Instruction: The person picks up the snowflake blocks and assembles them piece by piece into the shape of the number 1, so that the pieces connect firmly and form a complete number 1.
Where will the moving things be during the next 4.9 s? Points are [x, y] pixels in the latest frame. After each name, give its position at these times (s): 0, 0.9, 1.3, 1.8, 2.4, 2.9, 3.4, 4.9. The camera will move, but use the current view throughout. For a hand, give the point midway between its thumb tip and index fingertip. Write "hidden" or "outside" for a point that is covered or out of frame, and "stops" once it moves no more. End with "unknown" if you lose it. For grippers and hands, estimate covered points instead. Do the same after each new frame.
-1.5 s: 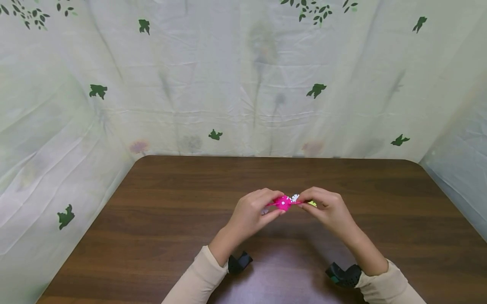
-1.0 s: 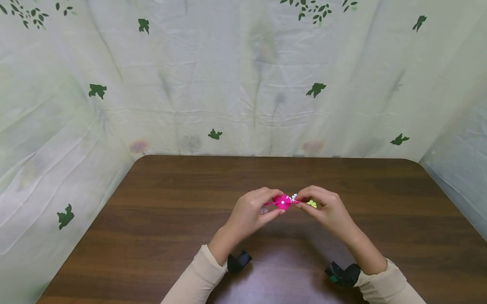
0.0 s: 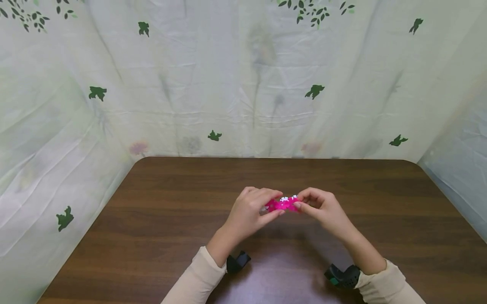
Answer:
pink snowflake block: [292, 203] [287, 207] [283, 201] [280, 200] [278, 198] [279, 198] [279, 199] [283, 203]
yellow snowflake block: [311, 205] [311, 205] [311, 205] [311, 205] [311, 205] [310, 207] [309, 200] [295, 204]
right hand: [288, 205] [282, 206] [290, 199] [297, 195] [300, 203] [303, 207] [303, 199] [292, 205]

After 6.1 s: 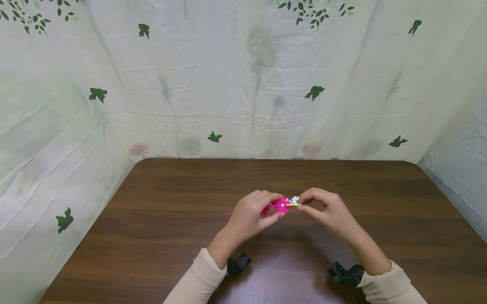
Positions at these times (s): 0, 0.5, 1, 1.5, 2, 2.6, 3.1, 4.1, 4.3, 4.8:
pink and white snowflake block chain: [264, 211] [264, 211] [238, 214] [236, 213] [229, 209] stops
pink snowflake block: [283, 205] [283, 205] [279, 206] [276, 208] [269, 202] stops
yellow snowflake block: [294, 204] [295, 204] [291, 204] [286, 207] [280, 200] stops
left hand: [276, 207] [276, 205] [280, 208] [279, 207] [272, 201] stops
right hand: [291, 208] [292, 206] [288, 206] [283, 207] [292, 195] [296, 197] [293, 200] [293, 197] [294, 196] [292, 193]

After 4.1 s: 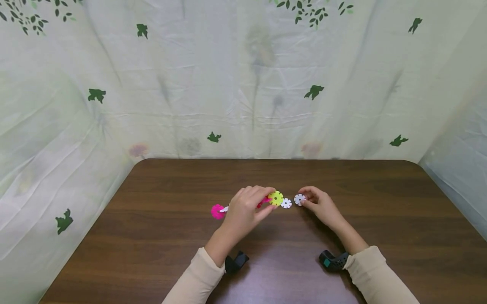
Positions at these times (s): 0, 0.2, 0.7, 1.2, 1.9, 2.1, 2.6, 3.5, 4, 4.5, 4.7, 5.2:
pink snowflake block: [266, 200] [266, 200] [266, 200] [266, 201] [268, 203] [269, 204] [268, 203] [269, 206] [265, 211] [262, 210] [258, 207] [252, 202]
yellow snowflake block: [276, 198] [276, 199] [276, 199] [276, 199] [278, 202] [279, 202] [279, 201] [277, 203] [273, 206] [269, 204] [265, 201] [260, 196]
white snowflake block: [300, 199] [300, 196] [297, 194] [292, 196] [290, 201] [291, 203] [290, 201] [286, 202] [283, 205] [279, 202] [275, 198] [269, 193]
right hand: [293, 197] [294, 196] [292, 194] [288, 198] [286, 202] [286, 204] [284, 204] [282, 202] [278, 204] [279, 200] [283, 195] [281, 197]

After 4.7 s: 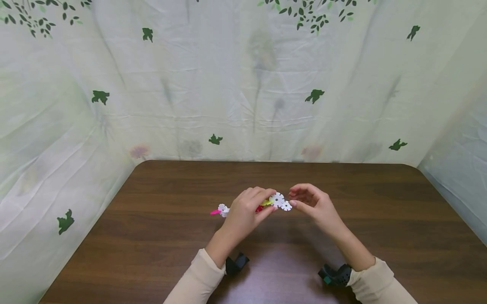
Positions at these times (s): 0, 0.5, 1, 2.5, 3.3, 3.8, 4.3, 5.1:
pink and white snowflake block chain: [226, 211] [221, 209] [219, 207] [220, 208] [224, 210] [227, 212] [229, 212] [260, 212]
pink snowflake block: [259, 209] [253, 203] [252, 202] [254, 203] [258, 207] [261, 209] [262, 209] [267, 207]
yellow snowflake block: [266, 203] [261, 197] [260, 196] [261, 197] [265, 201] [269, 204] [269, 204] [276, 204]
white snowflake block: [277, 199] [271, 194] [270, 193] [271, 195] [275, 199] [280, 202] [280, 201] [286, 199]
white snowflake block: [286, 206] [286, 206] [286, 206] [291, 197] [290, 196] [291, 200] [292, 198] [299, 195]
left hand: [270, 202] [263, 195] [261, 194] [262, 196] [267, 200] [271, 204] stops

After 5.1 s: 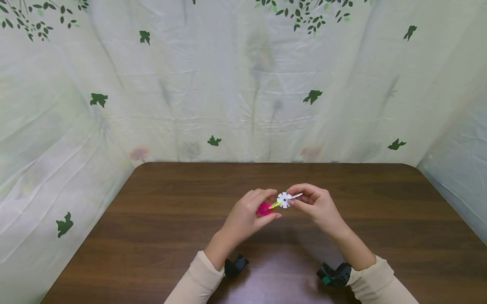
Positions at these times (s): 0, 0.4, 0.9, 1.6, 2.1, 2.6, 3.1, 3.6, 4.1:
pink and white snowflake block chain: [258, 213] [263, 211] [262, 219] [285, 234] [296, 237] [297, 241] [290, 249] [287, 251] [287, 254]
pink snowflake block: [265, 209] [276, 201] [281, 204] [293, 206] [297, 206] [294, 211] [288, 219] [287, 224] [285, 226]
yellow snowflake block: [275, 205] [286, 197] [289, 198] [296, 197] [298, 195] [294, 201] [288, 209] [286, 213] [285, 217]
white snowflake block: [285, 200] [295, 192] [298, 191] [299, 186] [297, 185] [292, 190] [286, 200] [285, 206] [283, 209]
white snowflake block: [297, 196] [308, 188] [308, 184] [305, 175] [299, 174] [293, 180] [286, 191] [285, 197] [284, 201]
left hand: [271, 206] [261, 201] [263, 208] [281, 213] [287, 213] [285, 216] [279, 224] [277, 227] [276, 230]
right hand: [282, 198] [292, 190] [295, 186] [297, 184] [294, 183] [288, 188] [281, 198] [280, 205] [278, 209]

